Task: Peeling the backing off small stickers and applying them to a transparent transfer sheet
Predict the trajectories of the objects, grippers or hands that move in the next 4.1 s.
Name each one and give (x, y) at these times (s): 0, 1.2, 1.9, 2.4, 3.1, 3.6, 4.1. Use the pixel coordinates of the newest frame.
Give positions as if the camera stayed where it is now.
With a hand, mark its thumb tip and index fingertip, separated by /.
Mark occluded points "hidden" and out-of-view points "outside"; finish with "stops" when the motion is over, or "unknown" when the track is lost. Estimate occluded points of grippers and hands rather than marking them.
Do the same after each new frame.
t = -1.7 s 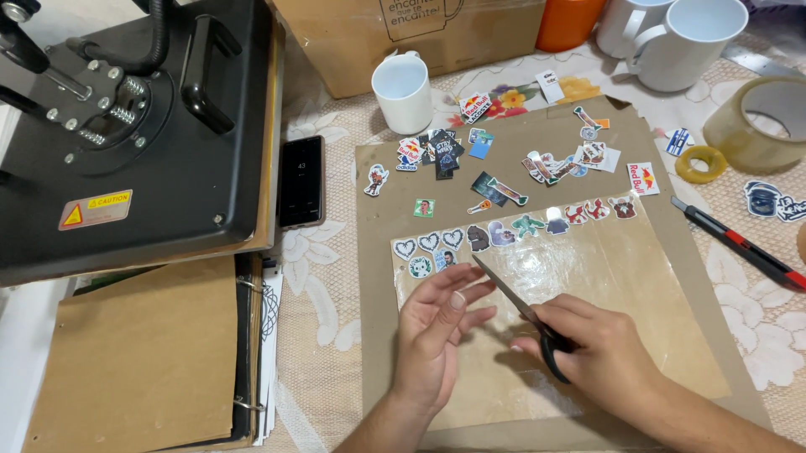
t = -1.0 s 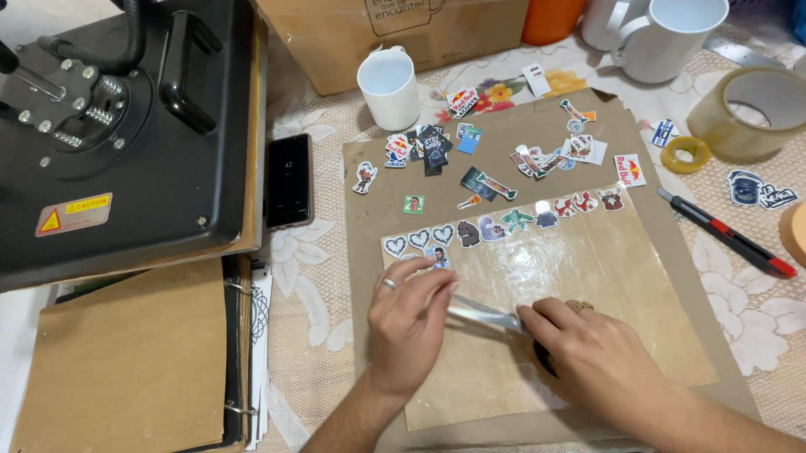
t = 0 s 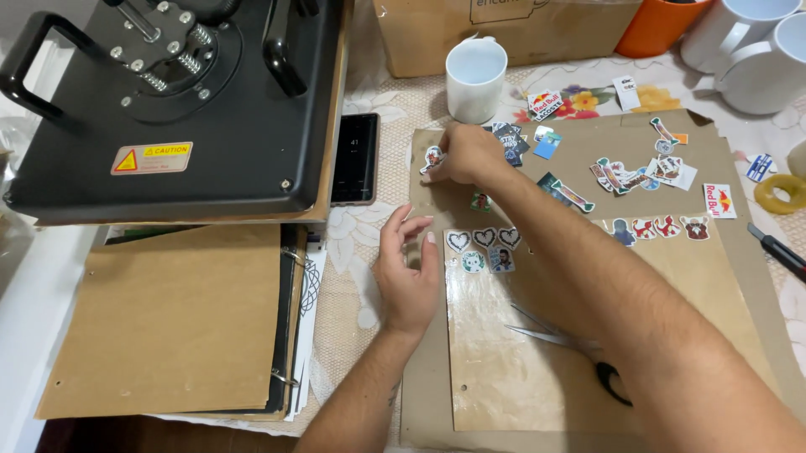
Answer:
red-haired character sticker: (432, 160) (480, 248) (529, 268) (523, 261) (530, 294) stops
left hand: (426, 241)/(408, 207) (466, 244)/(415, 199) (439, 255)/(401, 191) (470, 258)/(442, 193) (501, 297)/(510, 300) (503, 299)/(509, 303) (501, 293)/(501, 278)
right hand: (428, 179)/(441, 153) (484, 251)/(479, 229) (537, 262)/(540, 234) (541, 261)/(537, 250) (552, 321)/(543, 312) (555, 323)/(541, 312) (545, 320)/(544, 312)

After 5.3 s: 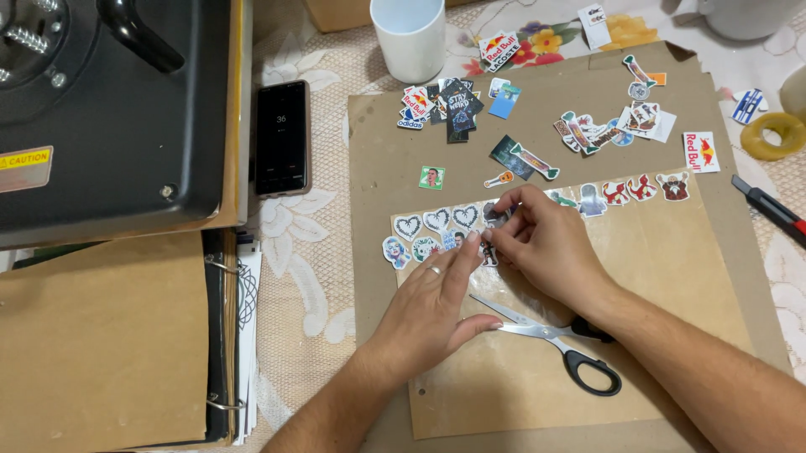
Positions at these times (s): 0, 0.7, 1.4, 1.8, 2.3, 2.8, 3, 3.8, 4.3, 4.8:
black-handled scissors: (548, 332) (548, 332) (548, 332) (548, 332) (548, 332) (548, 332) (548, 332) (576, 343) (639, 378) (590, 376)
left hand: (500, 324)/(474, 239) (501, 336)/(480, 243) (437, 301)/(460, 238) (453, 301)/(470, 248) (445, 276)/(430, 225) (460, 290)/(453, 274) (454, 283)/(451, 276) (409, 248)/(408, 233) (497, 322)/(500, 306) (549, 335)/(553, 325)
right hand: (490, 235)/(500, 217) (492, 238)/(502, 219) (493, 259)/(476, 254) (482, 254)/(481, 253) (495, 252)/(503, 253) (469, 279)/(477, 281) (483, 264)/(478, 258) (593, 368)/(589, 339) outside/(607, 399) (564, 436)/(586, 404)

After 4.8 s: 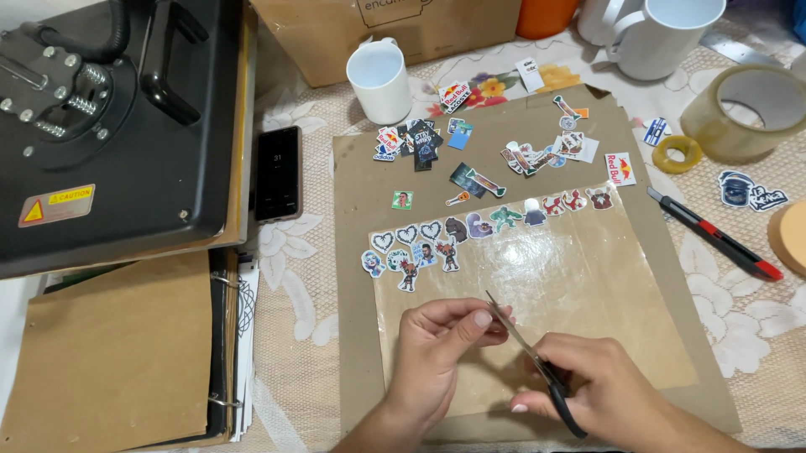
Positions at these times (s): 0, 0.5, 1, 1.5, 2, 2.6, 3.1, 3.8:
black-handled scissors: (531, 355) (544, 341) (517, 347) (520, 339) stops
long bone-shaped sticker: (520, 156) (520, 156) (520, 156) (520, 156) (520, 156) (510, 139) (511, 130) (480, 134)
left hand: (488, 316)/(494, 309) (471, 307)/(488, 296) (467, 318)/(463, 309) (363, 291)/(351, 269) (343, 231)/(335, 211) (349, 234)/(343, 214) stops
right hand: (513, 408)/(532, 381) (520, 377)/(543, 365) (528, 349)/(538, 337) (566, 370)/(521, 335) (508, 132)/(506, 122) (507, 146)/(510, 137) (504, 122)/(511, 135) (543, 122)/(556, 109)

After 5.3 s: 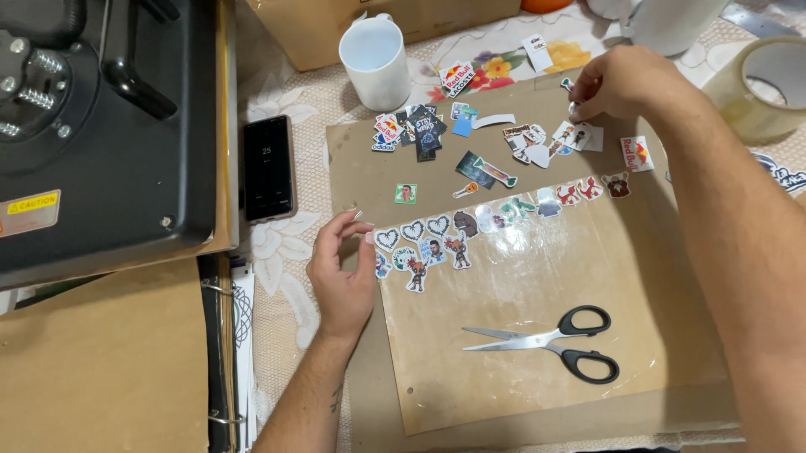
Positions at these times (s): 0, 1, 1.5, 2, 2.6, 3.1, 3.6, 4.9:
red-haired character sticker: (416, 274) (419, 274) (425, 275) (443, 306) (443, 305) (442, 303) (443, 305) (490, 261)
small round blue-white sticker: (576, 109) (457, 307) stops
left hand: (365, 235)/(354, 213) (381, 246)/(364, 194) (360, 258)/(351, 209) (438, 308)/(407, 347) (438, 314)/(418, 336) (428, 307)/(409, 321) (435, 308)/(406, 327) (494, 344)/(467, 241)
right hand: (572, 121)/(577, 104) (428, 282)/(432, 257) (431, 274)/(422, 272) (465, 315)/(452, 300) (466, 313)/(453, 297) (467, 307)/(463, 298) (465, 311)/(459, 298) (497, 255)/(495, 219)

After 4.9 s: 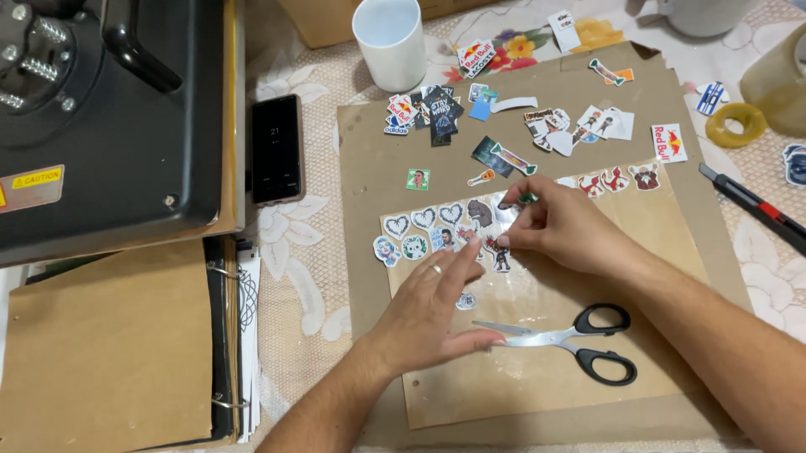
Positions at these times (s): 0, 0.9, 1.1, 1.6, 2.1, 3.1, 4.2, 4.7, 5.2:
red-haired character sticker: (500, 254) (500, 248) (497, 247) hidden hidden (492, 239) stops
blue-green clown sticker: (385, 250) (385, 250) (385, 250) (385, 250) (385, 250) (385, 250) (385, 257) (507, 331) (521, 339)
left hand: (501, 341)/(477, 233) (502, 347)/(482, 247) (486, 310)/(460, 227) (447, 274)/(456, 240) (442, 265)/(441, 226) (463, 312)/(460, 308) (387, 262)/(372, 252) (484, 338)/(485, 338) (498, 339)/(500, 347)
right hand: (508, 248)/(507, 210) (497, 236)/(505, 202) (503, 252)/(499, 206) (475, 247)/(470, 237) (485, 249)/(478, 249) (591, 289)/(582, 282) (567, 291)/(560, 284) (559, 355)/(548, 329) (542, 355)/(532, 339)

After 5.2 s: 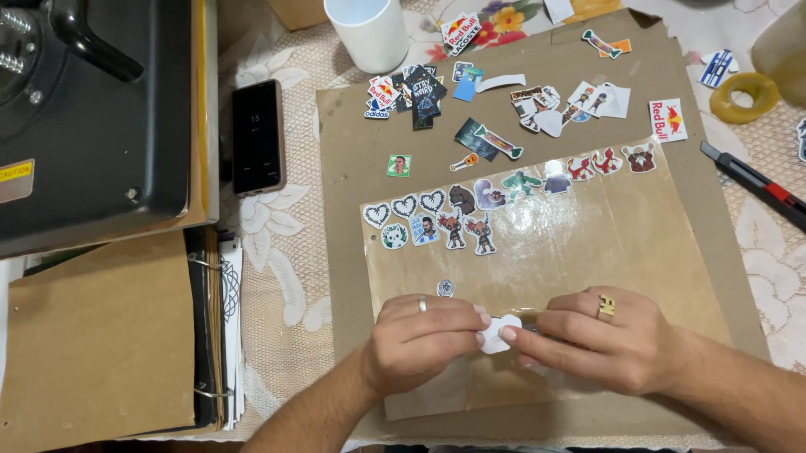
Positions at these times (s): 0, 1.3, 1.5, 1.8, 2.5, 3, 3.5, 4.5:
blue-green clown sticker: (499, 333) (506, 222) (502, 222) (501, 223) (508, 219) (502, 230) stops
left hand: (472, 335)/(476, 342) (506, 275)/(496, 251) (509, 280)/(503, 246) (510, 290)/(501, 244) (516, 302)/(501, 244) (511, 294)/(498, 255) (305, 14)/(316, 24) outside
right hand: (522, 351)/(511, 334) (520, 208)/(521, 215) (518, 213)/(522, 220) (516, 211)/(529, 228) (507, 222)/(530, 208) (506, 218)/(527, 202) (411, 123)/(401, 96) (398, 43)/(378, 36)

